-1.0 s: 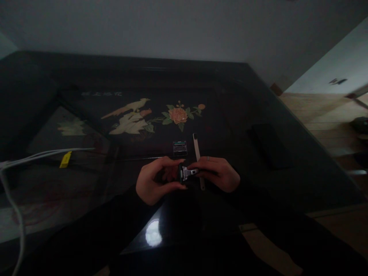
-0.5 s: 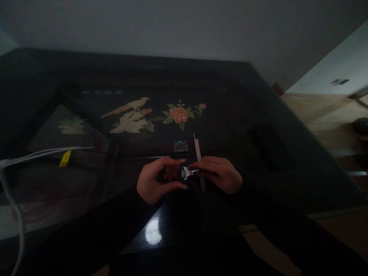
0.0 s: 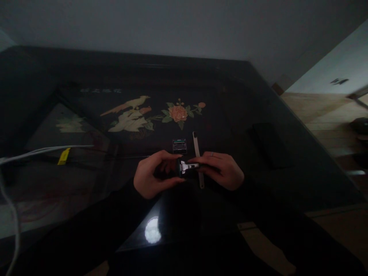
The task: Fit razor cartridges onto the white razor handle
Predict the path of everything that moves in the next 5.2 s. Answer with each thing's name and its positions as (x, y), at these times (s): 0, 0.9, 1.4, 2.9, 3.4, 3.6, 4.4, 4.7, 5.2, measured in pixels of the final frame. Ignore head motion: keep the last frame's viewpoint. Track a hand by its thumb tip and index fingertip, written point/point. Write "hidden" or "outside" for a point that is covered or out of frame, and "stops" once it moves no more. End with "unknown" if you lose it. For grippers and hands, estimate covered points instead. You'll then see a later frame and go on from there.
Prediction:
white-handled razor: (190, 166) (191, 167) (193, 165) (219, 141) (217, 140) (217, 141) stops
left hand: (186, 179)/(182, 158) (187, 180)/(180, 159) (187, 180)/(180, 155) (204, 166)/(209, 153) (205, 167)/(209, 154) (199, 158)/(204, 145) (179, 155)/(179, 140) (178, 147)/(177, 139) (174, 146)/(176, 142)
right hand: (198, 168)/(189, 163) (197, 169)/(187, 165) (197, 167)/(195, 163) (218, 139)/(217, 137) (215, 137)/(215, 136) (215, 137)/(217, 136) (229, 138)/(228, 141) (216, 135)/(213, 136) (184, 144)/(182, 142)

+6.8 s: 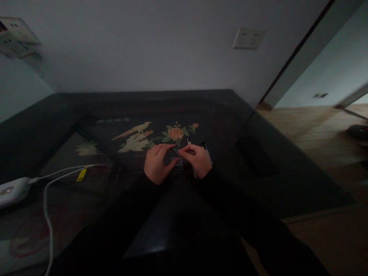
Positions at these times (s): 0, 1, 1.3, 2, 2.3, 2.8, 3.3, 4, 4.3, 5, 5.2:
clear plastic cartridge case: (178, 163) (178, 163) (178, 163) (178, 163) (178, 163) (178, 163) (178, 163) (176, 164) (176, 160) (180, 159) (204, 156)
razor cartridge with green strip: (176, 150) (177, 154) (177, 151) (176, 160) (176, 159) (177, 159) (177, 159) (176, 159) hidden hidden hidden
left hand: (177, 157)/(174, 147) (174, 155)/(181, 156) (175, 152)/(177, 149) (173, 161)/(174, 159) (173, 161)/(175, 157) (174, 161)/(176, 157) (174, 161)/(176, 158) (173, 162)/(175, 158) (174, 165)/(175, 155) (178, 167)/(177, 155) (199, 161)/(197, 149)
right hand: (178, 151)/(180, 154) (180, 152)/(180, 152) (181, 150)/(182, 153) (177, 160)/(179, 160) (176, 162)/(179, 161) (178, 159)/(180, 156) (177, 161)/(180, 157) (178, 161)/(180, 157) (178, 165)/(179, 153) (185, 167)/(184, 152) (204, 162)/(202, 147)

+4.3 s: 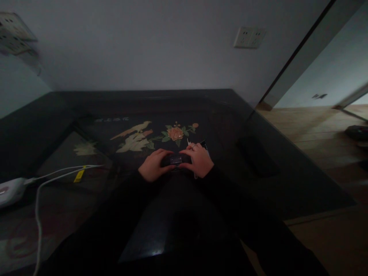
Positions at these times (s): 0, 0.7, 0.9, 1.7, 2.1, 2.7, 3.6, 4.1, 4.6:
clear plastic cartridge case: (176, 161) (180, 160) (203, 157) (223, 152) stops
left hand: (174, 166)/(174, 155) (178, 167)/(177, 155) (199, 162)/(197, 149) (222, 159)/(219, 149) (223, 154)/(224, 146) (183, 211)/(176, 216) (175, 209)/(173, 211) (177, 206)/(176, 207) (178, 202)/(176, 204)
right hand: (178, 166)/(179, 154) (184, 168)/(184, 152) (204, 163)/(202, 147) (227, 158)/(223, 146) (227, 155)/(225, 140) (186, 202)/(194, 206) (193, 205)/(199, 204) (195, 201)/(200, 200) (196, 199)/(201, 199)

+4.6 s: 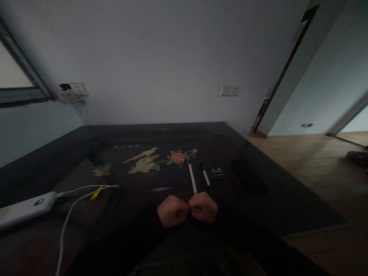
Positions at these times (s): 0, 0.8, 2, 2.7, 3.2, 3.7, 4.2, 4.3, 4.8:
white-handled razor: (205, 176) (205, 176) (205, 176) (205, 176) (205, 176) (205, 176) (203, 170) (203, 170) (165, 178)
flat white stick tool: (193, 179) (193, 179) (193, 179) (193, 179) (190, 173) (174, 181) (152, 189) (148, 191) (145, 194)
left hand: (180, 216)/(178, 216) (183, 204)/(181, 206) (186, 202)/(181, 208) (185, 191)/(180, 198) (182, 179)/(182, 179) (173, 172)/(173, 178) unknown
right hand: (196, 213)/(200, 211) (195, 205)/(200, 206) (197, 202)/(202, 204) (196, 190)/(198, 193) (191, 178)/(190, 173) (187, 176)/(190, 175) (206, 177)/(204, 171) (203, 177)/(200, 171) (164, 187)/(164, 181)

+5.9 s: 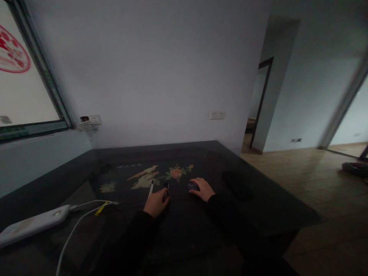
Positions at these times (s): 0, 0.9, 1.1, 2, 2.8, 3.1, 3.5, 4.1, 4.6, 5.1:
clear plastic cartridge case: (193, 186) (178, 190) stops
left hand: (169, 197)/(169, 196) (167, 197)/(168, 196) (166, 198)/(168, 196) (166, 196)/(168, 194) (182, 216)/(183, 220) (182, 216)/(183, 220) (182, 215)/(182, 220) (183, 211)/(179, 218) stops
right hand: (190, 191)/(190, 181) (175, 195)/(175, 186) (175, 195)/(175, 186) (178, 191)/(179, 187) (192, 211)/(193, 212) (191, 212)/(194, 211) (192, 212)/(195, 211) (204, 197)/(205, 200) (201, 201)/(203, 203) (201, 201)/(202, 203)

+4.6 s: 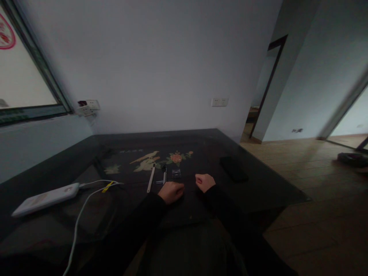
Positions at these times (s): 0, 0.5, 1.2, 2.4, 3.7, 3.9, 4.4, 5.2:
white-handled razor: (164, 175) (164, 175) (164, 175) (164, 174) (182, 169) (181, 168) stops
left hand: (182, 190)/(179, 195) (182, 190)/(179, 195) (182, 191)/(179, 195) (167, 174)/(164, 177) (181, 175)/(180, 168) (180, 174)/(179, 168) (177, 172)/(177, 168) (175, 171)/(177, 164)
right hand: (199, 182)/(200, 183) (199, 182)/(200, 184) (197, 182)/(199, 184) (196, 181)/(200, 184) (183, 166)/(182, 164) stops

